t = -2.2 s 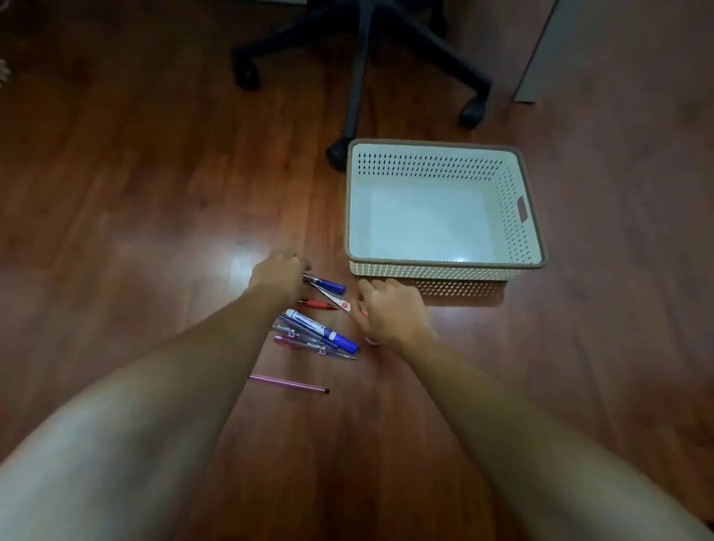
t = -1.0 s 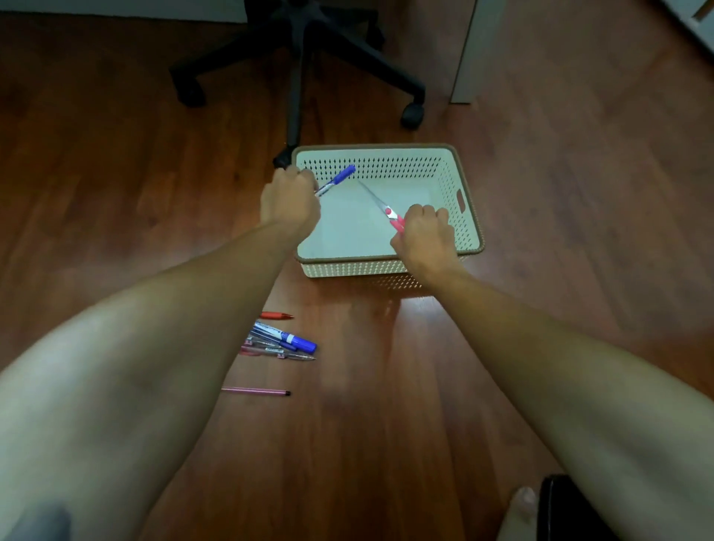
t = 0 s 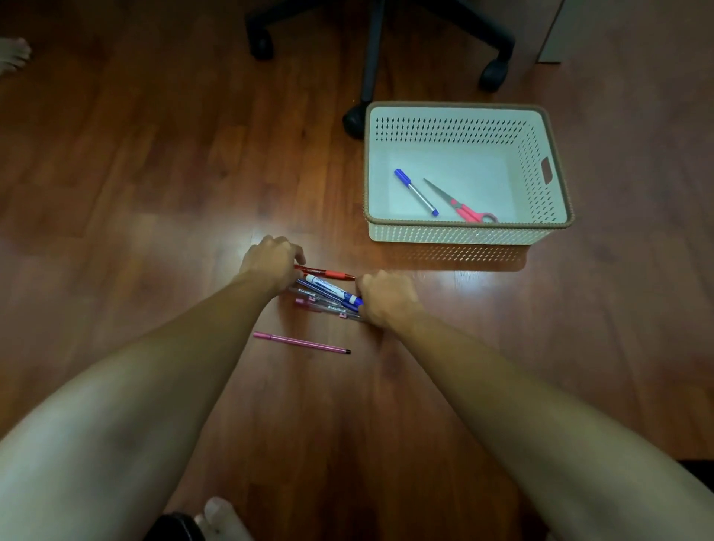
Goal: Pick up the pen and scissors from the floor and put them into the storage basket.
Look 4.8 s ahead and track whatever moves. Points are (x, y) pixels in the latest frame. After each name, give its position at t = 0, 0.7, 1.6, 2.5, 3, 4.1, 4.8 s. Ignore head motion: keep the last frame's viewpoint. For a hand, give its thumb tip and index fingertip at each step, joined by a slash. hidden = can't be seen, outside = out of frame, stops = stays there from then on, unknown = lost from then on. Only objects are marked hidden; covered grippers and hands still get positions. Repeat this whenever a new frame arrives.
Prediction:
orange-red pen: (322, 272) (310, 215) (452, 199) stops
thick blue and white marker: (338, 292) (365, 237) (505, 204) stops
clear pen with pink cap: (316, 297) (316, 297) (316, 297) (304, 297) (291, 276) (424, 213) (424, 213)
thin dark blue pen: (329, 297) (329, 297) (329, 297) (319, 292) (327, 253) (504, 203) (504, 203)
left hand: (300, 271)/(303, 261) (285, 229)/(278, 224) (346, 177)/(329, 184) (282, 290)/(284, 284) (270, 288)/(268, 281) (347, 200)/(322, 192) (285, 338)/(292, 327)
right hand: (366, 295)/(365, 286) (387, 256)/(390, 247) (408, 224)/(418, 226) (355, 296)/(356, 291) (359, 284)/(361, 294) (410, 217)/(422, 215) (362, 317)/(359, 309)

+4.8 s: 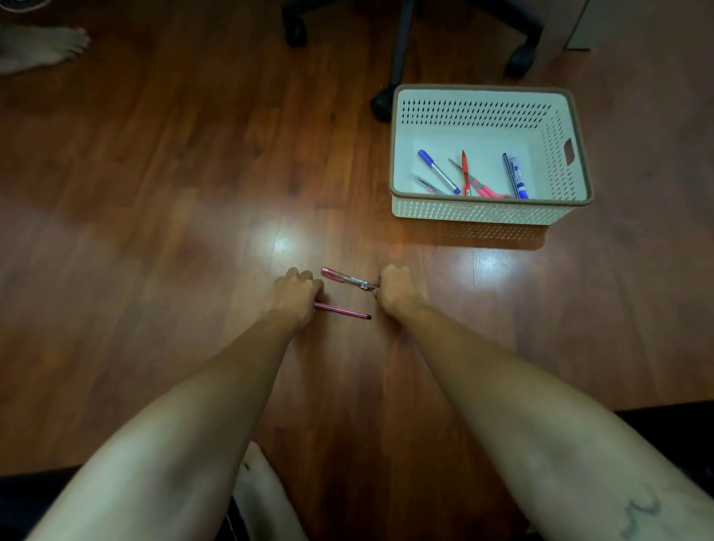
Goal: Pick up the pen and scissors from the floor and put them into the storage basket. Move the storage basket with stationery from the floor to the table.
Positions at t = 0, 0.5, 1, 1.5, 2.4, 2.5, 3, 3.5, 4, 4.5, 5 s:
clear pen with pink cap: (355, 281) (380, 207) (486, 137) (495, 183) stops
thin pink pen: (332, 309) (335, 240) (425, 141) (414, 183) stops
white storage basket with brown rim: (488, 154) (488, 154) (488, 154) (488, 154) (453, 177) (452, 165) outside hidden hidden hidden hidden
left hand: (312, 301)/(318, 293) (316, 262)/(312, 242) (414, 152)/(412, 134) (411, 164)/(388, 138) (356, 205)/(357, 197) (346, 196)/(347, 189) outside unknown
right hand: (383, 286)/(381, 279) (408, 227)/(409, 215) (509, 164)/(519, 157) (543, 181)/(562, 150) (557, 211)/(565, 200) (568, 205)/(576, 193) outside unknown

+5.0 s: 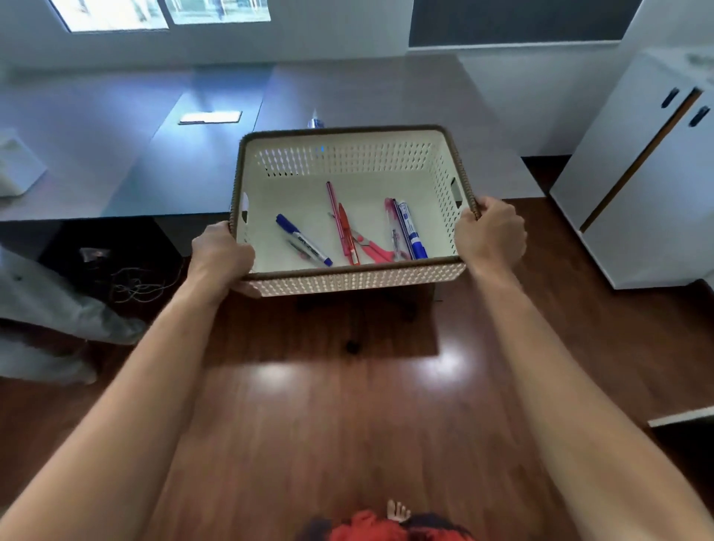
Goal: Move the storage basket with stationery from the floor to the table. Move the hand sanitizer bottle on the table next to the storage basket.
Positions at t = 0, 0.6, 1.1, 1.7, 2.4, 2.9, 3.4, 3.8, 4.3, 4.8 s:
white storage basket with brown rim: (351, 211) (390, 123) (384, 106) (377, 133) (375, 127) (374, 122) (374, 116) (373, 109) stops
left hand: (242, 247)/(246, 239) (306, 145)/(309, 145) (322, 118)/(326, 120) (329, 141)/(331, 143) (330, 141)/(330, 141) (330, 134)/(330, 133) (331, 128)/(328, 128) (331, 119)/(327, 120) (329, 92)/(317, 100) (327, 110)/(319, 116)
right hand: (473, 208)/(472, 202) (478, 120)/(474, 117) (449, 108)/(447, 107) (427, 132)/(428, 130) (421, 131)/(423, 126) (419, 127)/(423, 120) (417, 118)/(419, 113) (415, 109)/(417, 105) stops

